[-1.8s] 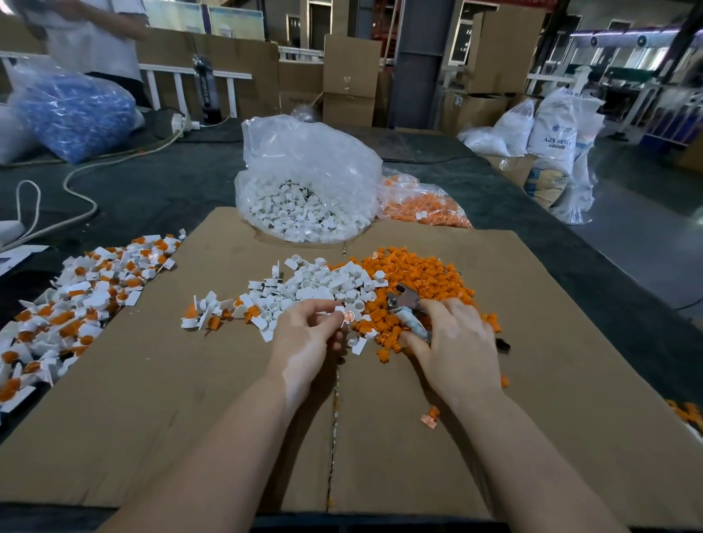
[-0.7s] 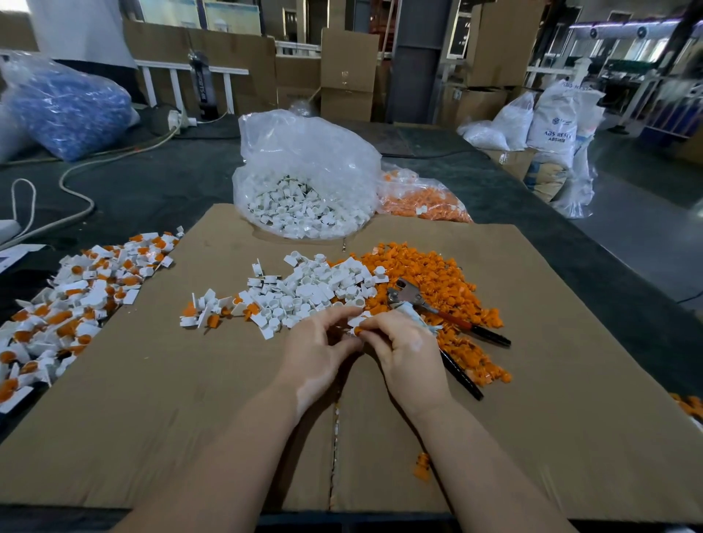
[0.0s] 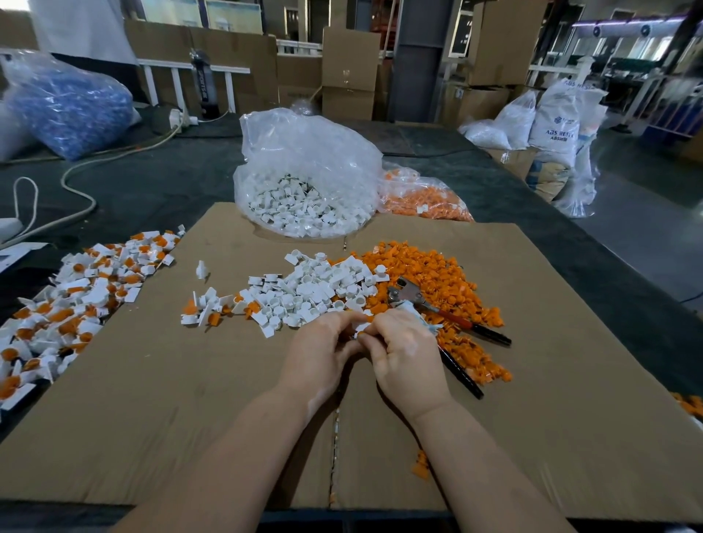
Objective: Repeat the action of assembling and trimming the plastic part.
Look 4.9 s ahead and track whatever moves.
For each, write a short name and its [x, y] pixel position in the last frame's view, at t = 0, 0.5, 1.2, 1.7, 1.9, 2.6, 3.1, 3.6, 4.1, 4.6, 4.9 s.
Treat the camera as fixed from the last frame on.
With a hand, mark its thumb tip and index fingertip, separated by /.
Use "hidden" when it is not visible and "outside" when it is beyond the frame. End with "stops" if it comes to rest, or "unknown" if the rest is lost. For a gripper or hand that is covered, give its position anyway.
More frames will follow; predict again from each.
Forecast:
white and orange plastic assembly: [360, 326] [359, 326] [335, 313] [321, 311] [315, 310] [296, 308] stops
white plastic housing: hidden hidden hidden hidden [358, 340] [358, 334] [355, 329] [340, 312] [339, 313] [348, 315] [361, 318]
orange plastic insert: hidden hidden hidden hidden hidden hidden hidden [342, 356] [340, 357] [364, 320] [370, 321]
left hand: [365, 333]/[367, 308] [365, 332]/[366, 310] [334, 309]/[341, 295] [311, 311]/[313, 287] [338, 319]/[347, 306] [352, 320]/[351, 311] [360, 325]/[364, 310] [341, 305]/[345, 306] [337, 307]/[339, 309] [350, 312]/[359, 305] [361, 318]/[366, 311]
right hand: [367, 338]/[373, 342] [366, 335]/[370, 337] [391, 316]/[382, 309] [392, 322]/[382, 315] [390, 332]/[383, 326] [379, 327]/[382, 325] [388, 327]/[378, 323] [381, 331]/[374, 321] [331, 355]/[334, 342] [369, 319]/[366, 318] [377, 318]/[372, 317]

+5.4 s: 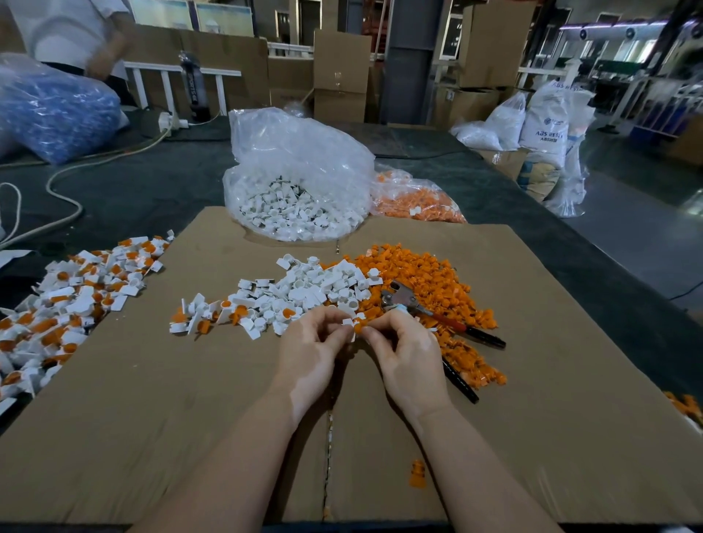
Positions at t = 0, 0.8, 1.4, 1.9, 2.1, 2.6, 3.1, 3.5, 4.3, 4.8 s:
pliers with taped handle: [415, 308] [415, 308] [415, 308] [415, 308] [413, 313] [402, 299] [370, 322] [375, 303] [370, 314] [366, 319]
white plastic housing: [348, 324] [345, 326] [346, 325] [346, 324] [345, 322] [337, 311] [329, 303] [331, 309] [327, 303] [324, 304]
orange plastic insert: [359, 326] [356, 328] [357, 328] [358, 326] [358, 325] [350, 318] [344, 311] [340, 311] hidden hidden
left hand: [350, 325]/[354, 316] [344, 324]/[351, 317] [351, 325]/[353, 320] [353, 326]/[349, 319] [351, 321]/[347, 314] [348, 312]/[344, 307] [337, 305]/[336, 301] [348, 316]/[348, 291] [334, 304]/[331, 298] [329, 304]/[327, 298]
right hand: [363, 327]/[364, 332] [356, 336]/[357, 314] [359, 333]/[353, 316] [382, 316]/[391, 300] [423, 328]/[438, 313] [403, 304]/[423, 307] [370, 322]/[397, 347] [374, 305]/[395, 332] [369, 318]/[389, 341] [360, 321]/[379, 346]

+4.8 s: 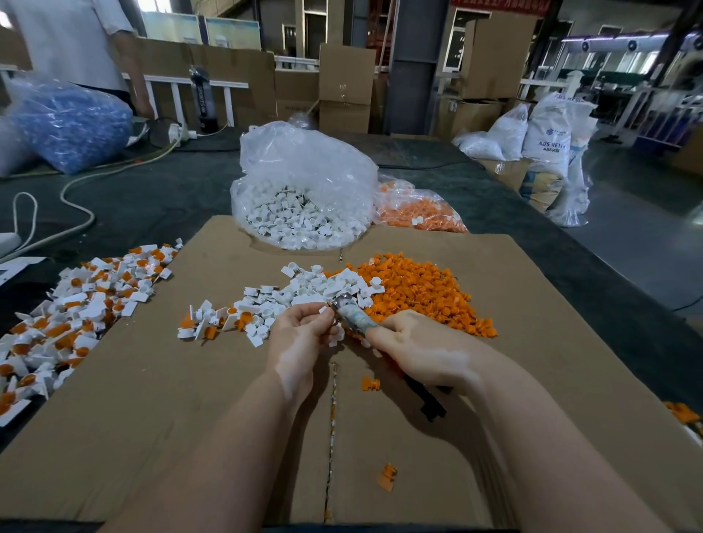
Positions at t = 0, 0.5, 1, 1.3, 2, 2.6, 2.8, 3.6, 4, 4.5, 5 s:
pliers with taped handle: [367, 326] [367, 328] [419, 315] stops
white plastic housing: [327, 311] [326, 313] [346, 320] [351, 330] [339, 335] hidden hidden [241, 317] stops
orange plastic insert: hidden hidden [355, 329] [360, 332] [352, 333] hidden hidden [242, 314] stops
white plastic housing: hidden hidden hidden hidden hidden hidden hidden [346, 324] [346, 337] [347, 333] [355, 342]
orange plastic insert: [371, 385] [371, 385] [371, 385] [371, 385] [371, 385] hidden hidden [359, 333] [361, 333] [359, 336] [363, 340]
left hand: [332, 311]/[330, 306] [329, 315]/[327, 308] [338, 317]/[352, 304] [343, 323]/[359, 308] [351, 332]/[357, 315] [286, 321]/[257, 295] [293, 322]/[268, 289] [346, 323]/[348, 302] [360, 333]/[360, 323] [351, 331]/[353, 333] [354, 336]/[357, 338]
right hand: [362, 328]/[380, 353] [349, 331]/[375, 345] [409, 328]/[443, 321] [368, 335]/[361, 317] [358, 343]/[362, 338] [352, 361]/[362, 357] [354, 360]/[364, 361] [367, 338]/[368, 336] [370, 339]/[367, 336] [364, 337]/[371, 343] [367, 346]/[379, 357]

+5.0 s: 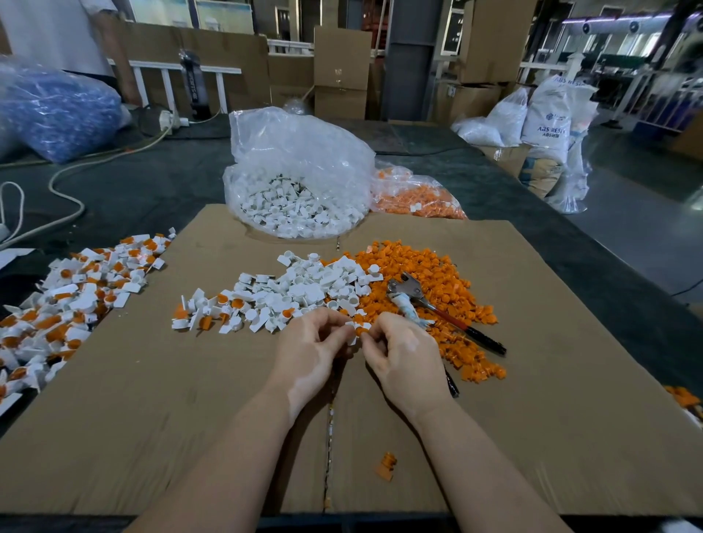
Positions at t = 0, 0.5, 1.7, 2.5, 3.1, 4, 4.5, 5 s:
pliers with taped handle: [418, 302] [418, 302] [416, 305] [374, 310] [364, 312] [362, 318] [402, 305] [411, 303]
white plastic housing: [353, 331] [346, 326] [343, 316] [331, 301] [326, 297] [321, 300] [340, 312] [346, 320]
orange plastic insert: [361, 329] [356, 327] [355, 321] [343, 303] hidden hidden [352, 319] [354, 323]
left hand: [351, 325]/[354, 327] [344, 319]/[347, 319] [349, 318]/[346, 320] [339, 303]/[339, 305] [332, 296]/[333, 301] [323, 300]/[328, 299] [333, 305]/[347, 295] [341, 323]/[352, 304]
right hand: [365, 334]/[378, 345] [353, 333]/[364, 334] [412, 329]/[443, 311] [373, 316]/[389, 340] [368, 319]/[387, 346] [354, 329]/[375, 322] [389, 319]/[422, 297] [358, 328]/[355, 321]

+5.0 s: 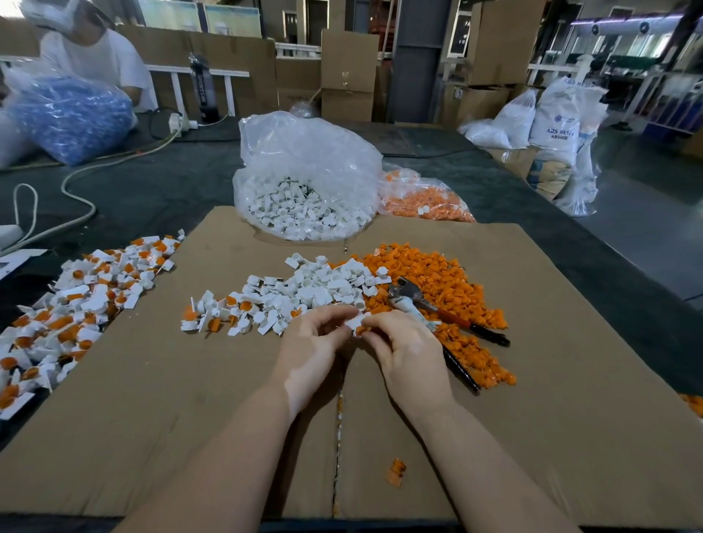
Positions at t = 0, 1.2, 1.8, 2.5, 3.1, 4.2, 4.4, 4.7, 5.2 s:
white plastic housing: [355, 323] hidden hidden [274, 321] stops
orange plastic insert: [362, 326] hidden hidden [274, 318] stops
white plastic housing: hidden [339, 331] [339, 330] [353, 332] [356, 330] [352, 326] [356, 329] [358, 336] [352, 328]
left hand: [349, 326]/[361, 308] [302, 314]/[287, 288] [324, 321]/[335, 300] [359, 330]/[359, 305] [360, 329]/[360, 309] [350, 328]/[358, 324] [353, 331]/[357, 327] [355, 338]/[360, 338] [349, 325]/[360, 324]
right hand: [366, 331]/[364, 324] [388, 343]/[388, 340] [398, 353]/[389, 345] [377, 337]/[382, 336] [380, 331]/[382, 332] [374, 331]/[377, 335] [377, 334]/[381, 343] [376, 344]/[384, 354] [365, 336]/[366, 316]

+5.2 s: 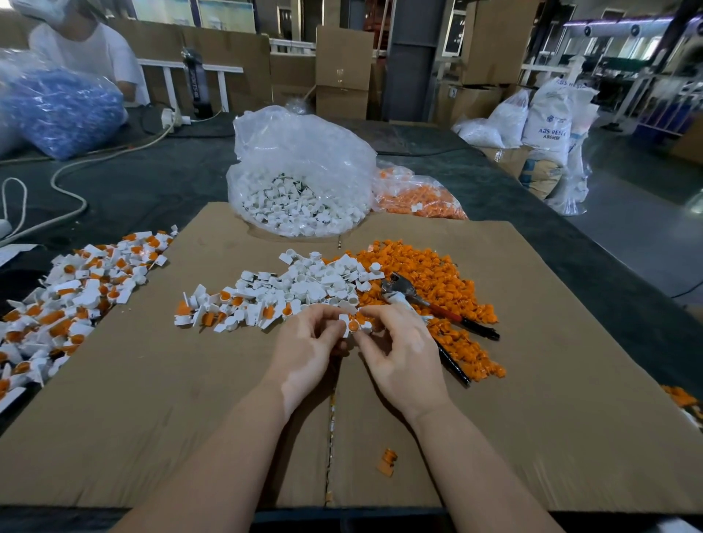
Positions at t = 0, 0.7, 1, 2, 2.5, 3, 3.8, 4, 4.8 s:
pliers with taped handle: [412, 301] [412, 301] [412, 301] [413, 303] [379, 311] [374, 317] [409, 305] [408, 305] [410, 296]
white plastic housing: [345, 322] [347, 324] [346, 323] [345, 307] [336, 300] [331, 298] [347, 311] [352, 315] [330, 310]
orange plastic insert: [358, 320] [356, 325] [356, 324] [358, 314] [348, 305] [350, 309] [353, 314] [354, 312] [338, 313]
left hand: [342, 319]/[353, 318] [344, 321]/[351, 319] [345, 322]/[350, 318] [354, 304]/[351, 305] [343, 299]/[343, 303] [336, 297]/[338, 299] [341, 304]/[345, 296] [343, 305]/[353, 296] [327, 311]/[341, 296]
right hand: [359, 329]/[359, 310] [357, 329]/[351, 312] [357, 330]/[352, 312] [412, 318]/[439, 305] [379, 321]/[394, 345] [372, 325]/[390, 343] [392, 317]/[430, 308] [389, 322]/[421, 294] [389, 323]/[383, 316]

